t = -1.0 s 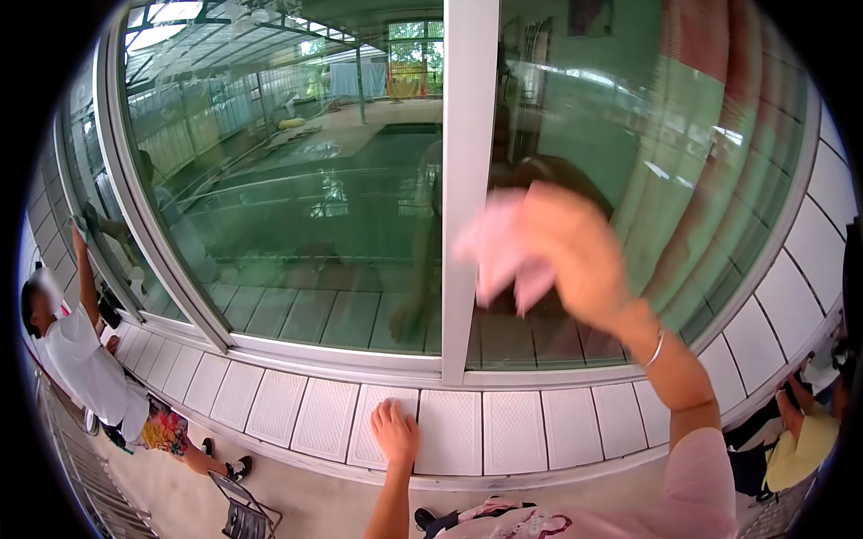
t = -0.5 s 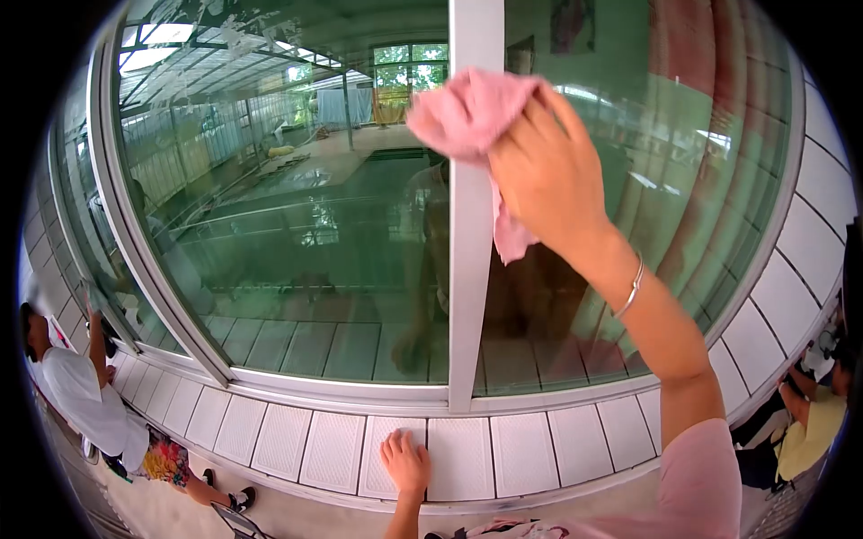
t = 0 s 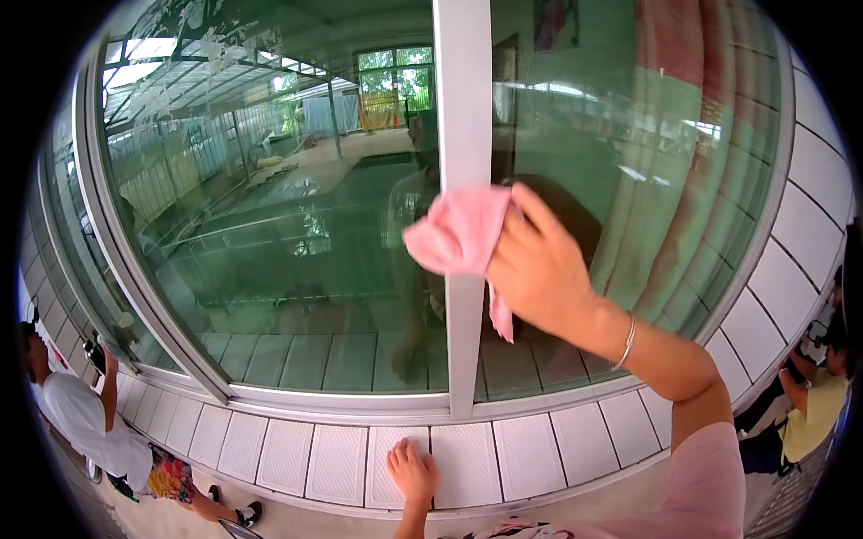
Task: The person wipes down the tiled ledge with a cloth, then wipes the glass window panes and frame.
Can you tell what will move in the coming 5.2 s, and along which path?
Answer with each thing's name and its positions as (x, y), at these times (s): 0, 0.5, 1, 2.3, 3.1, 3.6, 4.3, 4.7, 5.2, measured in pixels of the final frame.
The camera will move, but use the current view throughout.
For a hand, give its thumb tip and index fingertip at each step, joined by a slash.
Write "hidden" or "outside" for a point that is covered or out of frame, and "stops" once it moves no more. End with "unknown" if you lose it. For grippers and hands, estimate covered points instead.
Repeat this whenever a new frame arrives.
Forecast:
pink cloth: (461, 236) (449, 232) (409, 20) (427, 216) (432, 319) (450, 423) (454, 419) (439, 438) (431, 460)
left hand: (426, 453)/(414, 440) (423, 451)/(410, 437) (427, 455)/(415, 440) (398, 457)/(389, 442) (371, 456)/(363, 442) (371, 457)/(364, 445) (366, 452)/(360, 441) (360, 464)/(354, 454) (413, 449)/(420, 443)
right hand: (493, 260)/(480, 229) (476, 257)/(464, 228) (407, 47)/(407, 12) (416, 235)/(415, 191) (418, 329)/(411, 309) (461, 430)/(451, 415) (462, 420)/(458, 407) (447, 445)/(445, 440) (510, 456)/(505, 453)

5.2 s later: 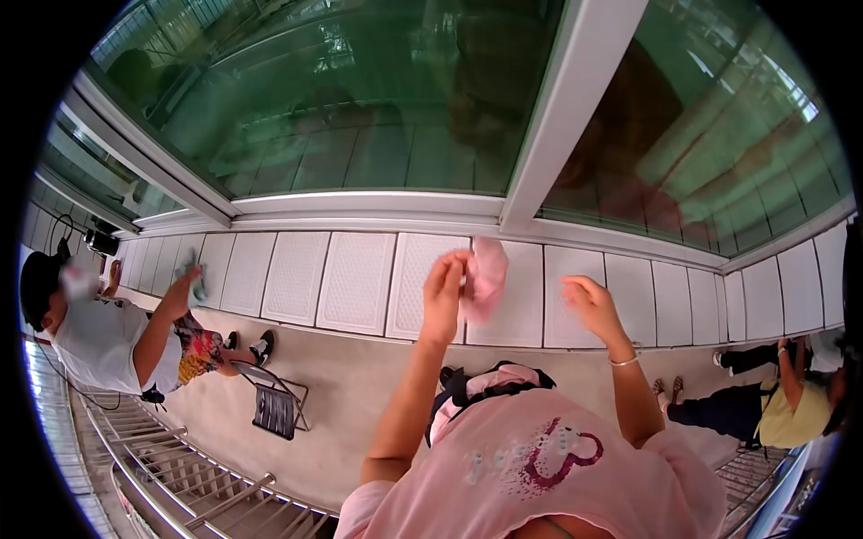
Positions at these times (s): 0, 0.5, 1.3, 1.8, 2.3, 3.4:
pink cloth: (484, 278) (569, 231) (560, 223) outside hidden (560, 209)
left hand: (462, 259)/(471, 251) (555, 213)/(548, 198) (533, 187)/(516, 169) unknown
right hand: (576, 288)/(568, 283) (676, 305)/(672, 303) (679, 315)/(676, 316) (680, 325)/(677, 326) unknown

